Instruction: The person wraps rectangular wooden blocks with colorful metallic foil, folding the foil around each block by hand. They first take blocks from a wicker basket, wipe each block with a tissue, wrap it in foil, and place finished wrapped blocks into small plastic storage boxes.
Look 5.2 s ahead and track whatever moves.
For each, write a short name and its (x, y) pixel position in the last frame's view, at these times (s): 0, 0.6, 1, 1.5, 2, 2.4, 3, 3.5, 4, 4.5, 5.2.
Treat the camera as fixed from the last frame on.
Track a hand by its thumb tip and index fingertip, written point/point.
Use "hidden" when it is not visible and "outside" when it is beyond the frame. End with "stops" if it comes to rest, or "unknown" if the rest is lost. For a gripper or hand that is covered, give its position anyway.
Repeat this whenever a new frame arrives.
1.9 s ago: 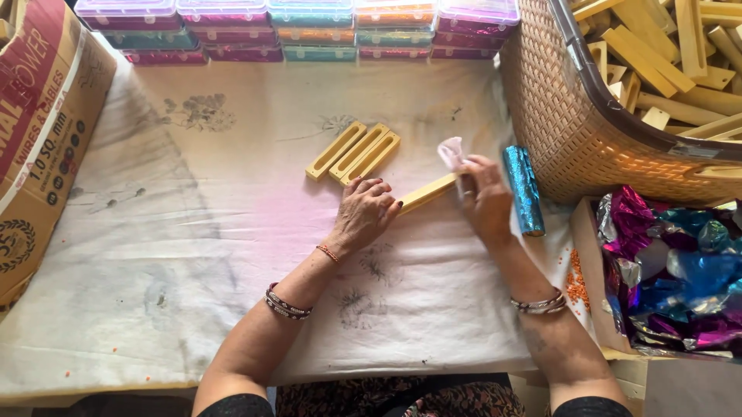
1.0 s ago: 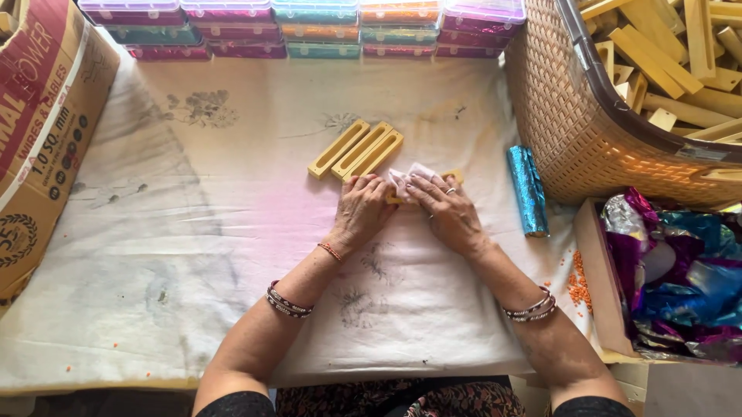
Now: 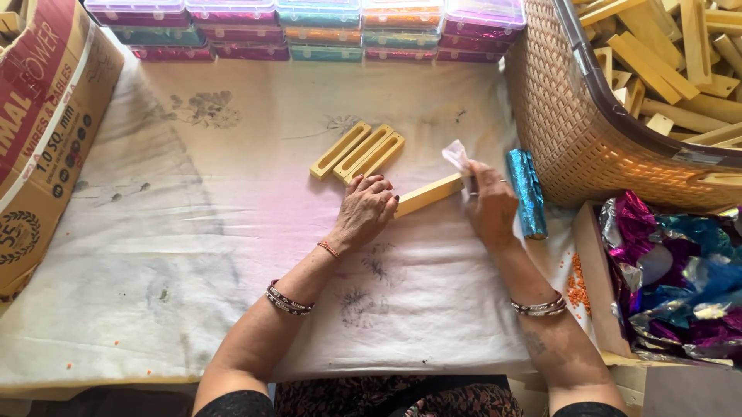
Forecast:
pale pink wiping tissue: (457, 156) (455, 168) (427, 179) (399, 193) (411, 184) (452, 168) (462, 160) (449, 165) (498, 171) stops
rectangular wooden block: (427, 195) (424, 195) (414, 196) (420, 206) (415, 208) (429, 196) (430, 189) (422, 193) (417, 192) (435, 166) (418, 204)
rectangular wooden block: (379, 158) (379, 158) (379, 158) (379, 158) (379, 158) (379, 158) (379, 158) (379, 158) (379, 157) (416, 196) (416, 192)
left hand: (394, 200)/(391, 203) (402, 211)/(391, 198) (399, 202)/(392, 196) (399, 203)/(394, 202) (407, 219)/(396, 204) (404, 206)/(393, 205) (398, 200)/(396, 189) (404, 215)/(392, 201) (369, 190)/(373, 172) (391, 202)/(395, 161) (396, 217)/(397, 198)
right hand: (473, 178)/(472, 162) (480, 184)/(467, 167) (428, 194)/(432, 179) (411, 213)/(409, 198) (432, 192)/(435, 191) (464, 180)/(465, 170) (466, 177)/(469, 171) (456, 180)/(464, 169) (435, 197)/(431, 175) (456, 185)/(462, 166) (431, 214)/(431, 179)

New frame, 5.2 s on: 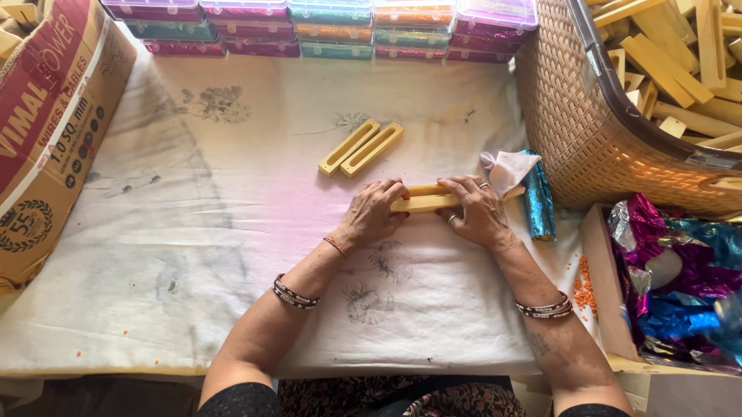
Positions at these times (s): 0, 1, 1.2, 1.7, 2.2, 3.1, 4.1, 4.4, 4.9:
left hand: (403, 215)/(405, 197) (405, 206)/(408, 174) (405, 206)/(405, 173) stops
right hand: (438, 213)/(439, 178) (438, 207)/(442, 177) (442, 202)/(445, 173) (469, 186)/(468, 177) (593, 271)/(589, 253) (596, 275)/(586, 264) outside outside (546, 342)/(539, 330)

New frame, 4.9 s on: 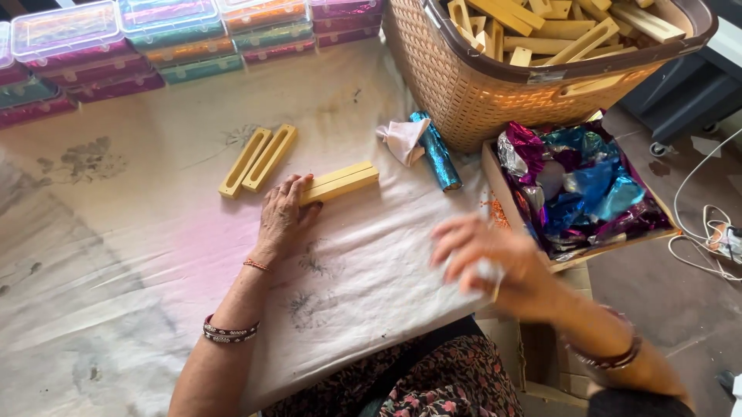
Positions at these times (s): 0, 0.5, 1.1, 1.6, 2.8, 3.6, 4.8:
rectangular wooden block: (342, 186) (340, 187) (341, 187) (341, 188) (332, 205) hidden (373, 180)
rectangular wooden block: (339, 175) (337, 175) (337, 175) (337, 176) (333, 196) hidden (371, 173)
pair of slotted wooden blocks: (257, 160) (257, 160) (257, 160) (257, 160) (257, 160) (264, 162) (356, 98)
magenta and silver foil sheet: (521, 153) (521, 153) (521, 153) (560, 131) (282, 177) (294, 200) (325, 176)
left hand: (318, 205)/(307, 175) (319, 205)/(306, 176) (319, 206)/(307, 175) (318, 207)/(306, 175) (248, 181)/(244, 170) (255, 190)/(232, 171) (350, 126)/(336, 103)
right hand: (457, 289)/(453, 280) (553, 195)/(556, 188) (533, 168)/(544, 166) (599, 130)/(595, 135) (318, 220)/(323, 177) (334, 205)/(319, 181) (331, 205)/(323, 188)

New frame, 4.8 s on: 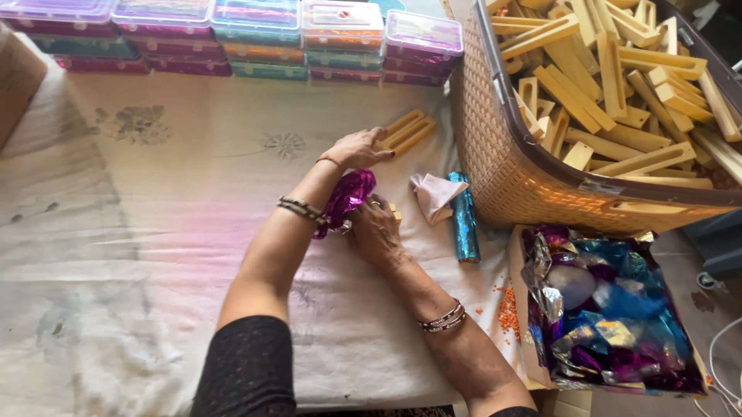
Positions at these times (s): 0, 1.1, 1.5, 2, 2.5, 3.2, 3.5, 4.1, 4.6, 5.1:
rectangular wooden block: (394, 217) (349, 208) (384, 196) (388, 209) stops
rectangular wooden block: (394, 208) (350, 198) (388, 186) (391, 197) stops
magenta and silver foil sheet: (348, 199) (272, 171) (305, 175) (317, 197) (315, 215) (295, 216) (322, 218) (303, 195) (315, 200) (306, 202)
left hand: (391, 156)/(385, 130) (232, 173)/(228, 166) (309, 210)/(322, 202) (326, 259)/(325, 246) (311, 203)/(304, 178) (239, 182)/(222, 155) (348, 291)/(361, 283) (342, 208)/(347, 186) (309, 159)/(294, 134) (335, 245)/(335, 206)
right hand: (347, 227)/(343, 209) (350, 217)/(367, 190) (377, 198)/(406, 173) (334, 230)/(326, 209) (318, 262)/(310, 226) (315, 256)/(318, 221) (321, 251)/(318, 223) (318, 255)/(318, 214) (314, 254)/(313, 217) (323, 252)/(317, 208)

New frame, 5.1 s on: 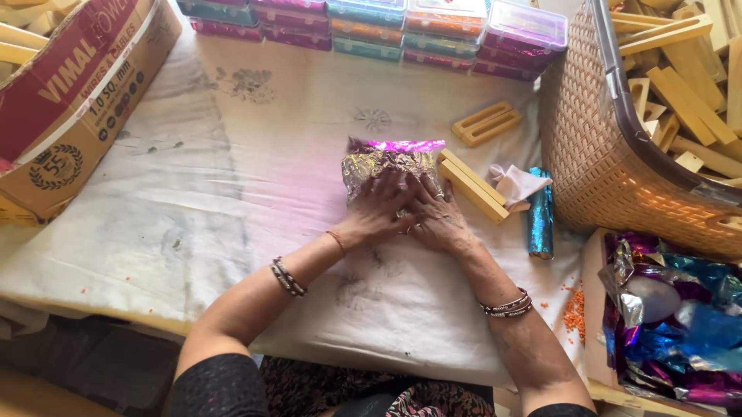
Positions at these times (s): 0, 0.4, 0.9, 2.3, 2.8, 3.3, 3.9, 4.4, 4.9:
rectangular wooden block: (472, 190) (472, 190) (472, 190) (459, 170) (457, 160) (428, 165) (395, 206) (396, 214) (399, 204)
rectangular wooden block: (475, 180) (475, 180) (475, 180) (466, 161) (468, 151) (439, 155) (395, 197) (397, 205) (400, 194)
magenta and silver foil sheet: (392, 174) (386, 172) (389, 175) (399, 174) (401, 173) (401, 176) (408, 172) (408, 172) (408, 165)
left hand: (412, 218)/(417, 182) (373, 190)/(377, 166) (401, 205)/(402, 178) (405, 209)/(403, 179) (410, 216)/(411, 178) (405, 188)/(405, 156) (366, 153)/(385, 141) (400, 187)/(401, 175) (382, 217)/(382, 210)
right hand: (399, 223)/(399, 182) (393, 221)/(394, 189) (405, 213)/(409, 184) (481, 190)/(483, 163) (463, 172)/(483, 156) (431, 183)/(438, 168) (411, 216)/(411, 190) (409, 213)/(406, 190) (412, 208)/(407, 187)

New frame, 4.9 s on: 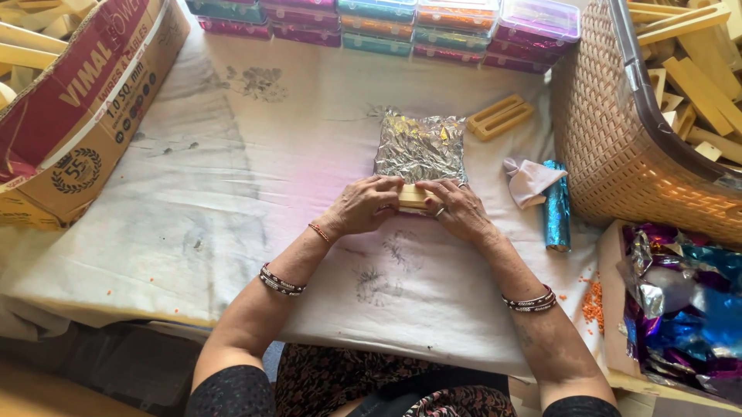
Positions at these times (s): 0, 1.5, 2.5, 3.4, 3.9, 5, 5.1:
rectangular wooden block: (413, 200) (425, 187) hidden hidden hidden hidden hidden
magenta and silver foil sheet: (421, 161) (423, 157) (421, 169) (428, 175) (425, 185) stops
left hand: (396, 213)/(396, 207) (394, 193)/(397, 186) (376, 160)/(374, 159) (401, 203)/(401, 180) (400, 205)/(401, 182) (398, 199)/(400, 182) (395, 200)/(403, 182)
right hand: (425, 204)/(420, 183) (458, 201)/(452, 187) (459, 190)/(458, 192) (469, 186)/(470, 190) (443, 205)/(443, 190) (459, 189)/(460, 184) (459, 190)/(464, 183)

